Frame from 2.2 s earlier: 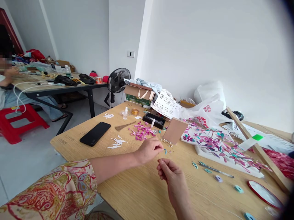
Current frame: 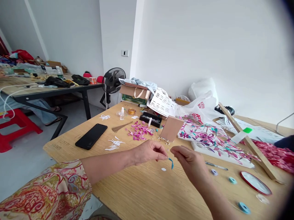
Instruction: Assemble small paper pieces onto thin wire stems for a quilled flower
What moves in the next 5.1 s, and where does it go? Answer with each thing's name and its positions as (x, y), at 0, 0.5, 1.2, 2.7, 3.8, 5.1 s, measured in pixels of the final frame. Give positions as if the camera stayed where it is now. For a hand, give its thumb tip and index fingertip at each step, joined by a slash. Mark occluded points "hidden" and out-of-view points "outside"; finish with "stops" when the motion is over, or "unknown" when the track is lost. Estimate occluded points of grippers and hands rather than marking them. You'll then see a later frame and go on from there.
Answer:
left hand: (169, 159)/(168, 159) (167, 161)/(167, 161) (166, 160)/(167, 164) (172, 158)/(172, 159) (170, 160)/(172, 163) (171, 163)/(171, 166)
right hand: (173, 150)/(171, 155) (177, 157)/(174, 161) (175, 160)/(172, 166) (174, 151)/(172, 156) (178, 159)/(174, 165) (177, 157)/(175, 162)

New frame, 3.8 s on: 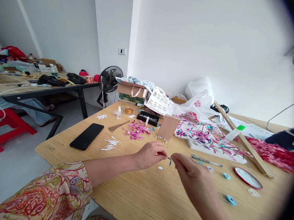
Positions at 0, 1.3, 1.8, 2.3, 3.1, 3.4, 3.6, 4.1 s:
blue thread-wrapped petal on wire: (170, 161) (170, 164) (168, 149) (163, 145) (167, 148) stops
left hand: (166, 158)/(168, 160) (167, 161)/(167, 163) (164, 148)/(163, 149) (161, 144)/(159, 145) (162, 146)/(161, 148) stops
right hand: (174, 157)/(170, 162) (173, 155)/(171, 160) (160, 153)/(160, 158) (162, 154)/(163, 145) (161, 146)/(162, 148) stops

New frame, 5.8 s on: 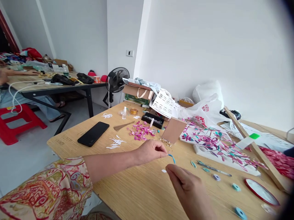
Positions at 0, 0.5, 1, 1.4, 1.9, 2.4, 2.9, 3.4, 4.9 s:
blue thread-wrapped petal on wire: (173, 158) (175, 157) (177, 158) (183, 169) (181, 173) (178, 167) (175, 161) (177, 161) (181, 173)
left hand: (168, 156)/(167, 157) (169, 155)/(168, 157) (171, 156)/(171, 158) (176, 165)/(177, 168) (175, 169)/(175, 173) (172, 161)/(172, 166) (169, 158)/(169, 160) (172, 159)/(170, 160) (174, 167)/(175, 172)
right hand: (169, 170)/(167, 175) (168, 167)/(166, 175) (172, 165)/(170, 173) (180, 155)/(178, 161) (182, 160)/(179, 165) (176, 168)/(173, 175) (173, 174)/(170, 179) (171, 168)/(170, 178) (179, 159)/(178, 165)

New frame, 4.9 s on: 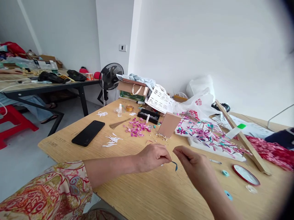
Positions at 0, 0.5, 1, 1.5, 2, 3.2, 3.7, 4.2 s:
blue thread-wrapped petal on wire: (176, 165) (171, 155) (174, 152) (175, 157) (176, 162) (167, 147) stops
left hand: (170, 161)/(170, 164) (165, 152)/(166, 156) (166, 151)/(168, 153) (168, 154)/(169, 156) (169, 158)/(169, 162) (163, 145)/(162, 147) (165, 146)/(163, 148) (163, 147)/(162, 149)
right hand: (174, 152)/(173, 158) (162, 167)/(160, 176) (163, 164)/(161, 173) (166, 156)/(166, 164) (173, 150)/(173, 157) (158, 148)/(161, 145) (161, 148)/(162, 148) (159, 149)/(161, 151)

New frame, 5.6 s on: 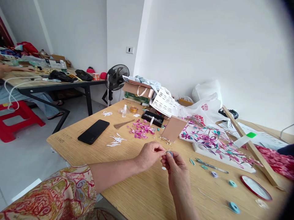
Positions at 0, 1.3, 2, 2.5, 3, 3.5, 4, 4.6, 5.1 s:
blue thread-wrapped petal on wire: (170, 153) (177, 159) (180, 167) (180, 170) (178, 162) (178, 160) (179, 157) (175, 155) (170, 149)
left hand: (165, 152)/(166, 155) (170, 156)/(170, 158) (173, 162)/(172, 164) (175, 165)/(173, 169) (170, 158)/(170, 163) (170, 156)/(170, 159) (175, 155)/(172, 157) (171, 152)/(171, 155) (169, 150)/(168, 153)
right hand: (167, 153)/(167, 154) (171, 160)/(168, 167) (172, 158)/(171, 166) (180, 157)/(178, 162) (165, 173)/(162, 181) (170, 163)/(169, 171) (164, 167)/(161, 174) (175, 158)/(175, 161) (169, 151)/(172, 152)

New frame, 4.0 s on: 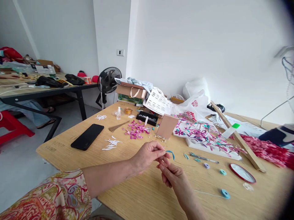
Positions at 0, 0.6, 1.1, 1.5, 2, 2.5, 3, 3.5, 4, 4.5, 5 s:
blue thread-wrapped petal on wire: (172, 153) (168, 152) (163, 147) (164, 146) (167, 145) (167, 146) (164, 148) (165, 151) (163, 150) (163, 145) (161, 140)
left hand: (167, 151)/(166, 154) (164, 150)/(165, 152) (163, 148)/(162, 150) (163, 148)/(163, 150) (166, 147)/(167, 149) (168, 149)/(167, 151) (165, 150)/(164, 152) (166, 152)/(164, 155) (164, 151)/(163, 155) (163, 146)/(162, 149) (160, 142)/(160, 144)
right hand: (159, 164)/(157, 172) (168, 155)/(169, 158) (163, 148)/(165, 150) (163, 146)/(165, 149) (167, 146)/(170, 149) (167, 146)/(169, 150) (166, 147)/(166, 152) (166, 149)/(167, 155) (163, 149)/(165, 154) (162, 149)/(160, 146) (163, 151)/(163, 157)

